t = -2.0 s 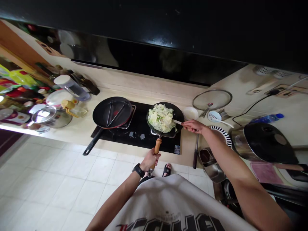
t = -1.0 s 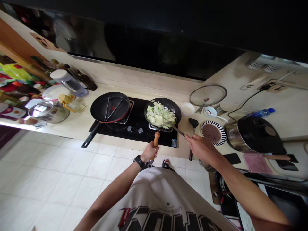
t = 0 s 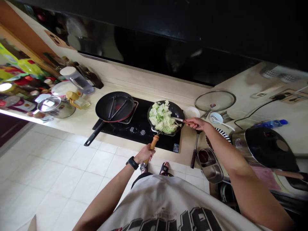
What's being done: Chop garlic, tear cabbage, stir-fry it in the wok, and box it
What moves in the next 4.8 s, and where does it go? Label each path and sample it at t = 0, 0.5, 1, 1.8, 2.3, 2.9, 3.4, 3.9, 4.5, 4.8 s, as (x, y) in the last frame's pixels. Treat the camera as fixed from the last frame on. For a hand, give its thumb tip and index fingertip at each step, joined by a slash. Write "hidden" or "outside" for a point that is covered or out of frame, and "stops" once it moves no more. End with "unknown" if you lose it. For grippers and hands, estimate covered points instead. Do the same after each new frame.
metal spatula: (179, 119) (177, 129) (178, 137) (181, 135) (179, 125) (168, 128) (182, 131) (185, 119) (178, 127) (174, 134)
right hand: (187, 121)/(185, 122) (185, 142)/(181, 136) (192, 152)/(186, 144) (191, 149)/(186, 141) (187, 140)/(184, 133) (176, 139)/(174, 132) (186, 138)/(184, 132) (189, 124)/(187, 125) (182, 134)/(179, 131) (185, 151)/(181, 142)

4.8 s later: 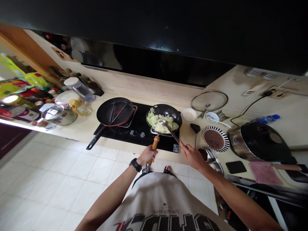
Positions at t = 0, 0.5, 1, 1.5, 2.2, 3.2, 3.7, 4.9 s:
metal spatula: (172, 133) (175, 132) (178, 126) (181, 119) (172, 127) (182, 130) (176, 126) (173, 121)
right hand: (183, 149)/(180, 142) (188, 144)/(182, 137) (191, 142)/(186, 134) (185, 127)/(184, 127) (179, 138)/(176, 133) (191, 142)/(188, 136) (182, 137)/(180, 131) (180, 133)/(178, 126)

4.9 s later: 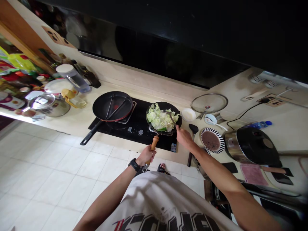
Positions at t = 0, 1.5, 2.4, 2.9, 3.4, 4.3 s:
metal spatula: (173, 121) (169, 117) (168, 117) (179, 118) (170, 120) (177, 110)
left hand: (158, 152)/(155, 149) (157, 154)/(157, 150) (159, 154)/(158, 151) (158, 151)/(156, 148) (156, 150)/(153, 148) (146, 149)/(147, 145)
right hand: (179, 133)/(178, 125) (176, 128)/(173, 120) (176, 130)/(173, 122) (182, 124)/(181, 120) (178, 132)/(174, 127) (185, 112)/(183, 113)

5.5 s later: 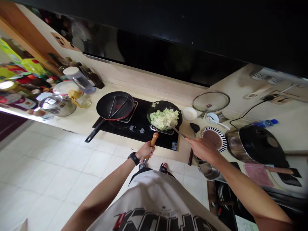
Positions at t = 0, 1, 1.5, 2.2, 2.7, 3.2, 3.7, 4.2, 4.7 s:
metal spatula: hidden (175, 121) (168, 128) (174, 131) (180, 115) (174, 125) (174, 125) (173, 121) (170, 119)
left hand: (156, 149)/(154, 146) (156, 150)/(155, 146) (158, 149)/(154, 145) (156, 150)/(155, 146) (156, 150)/(154, 146) (156, 150)/(155, 146) (157, 149)/(155, 146) (158, 144)/(156, 141) (180, 128)/(181, 129)

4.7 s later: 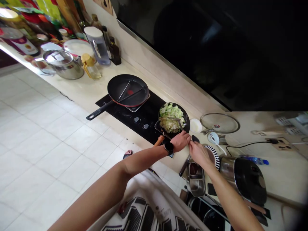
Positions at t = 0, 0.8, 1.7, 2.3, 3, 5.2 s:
left hand: (188, 141)/(189, 141) (190, 140)/(189, 141) (186, 135)/(188, 138) (180, 134)/(180, 127) (162, 143)/(158, 150) (161, 143)/(156, 149)
right hand: (190, 144)/(189, 145) (191, 143)/(191, 145) (190, 138)/(190, 141) (190, 130)/(188, 129) (187, 129)/(191, 134) (183, 139)/(188, 144)

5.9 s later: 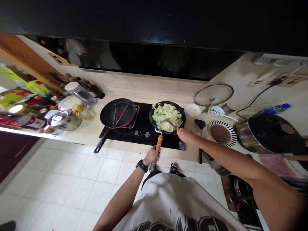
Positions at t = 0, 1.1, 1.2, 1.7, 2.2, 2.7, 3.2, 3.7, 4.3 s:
metal spatula: (172, 124) (169, 114) (170, 120) (185, 115) (176, 123) (181, 134) (189, 127) (180, 122) (174, 130)
right hand: (181, 134)/(178, 130) (175, 124)/(174, 118) (175, 126)/(174, 122) (188, 119)/(190, 121) (179, 126)/(179, 129) (194, 147)/(189, 140) (195, 135)/(192, 131) (184, 120)/(185, 124) (185, 144)/(180, 136)

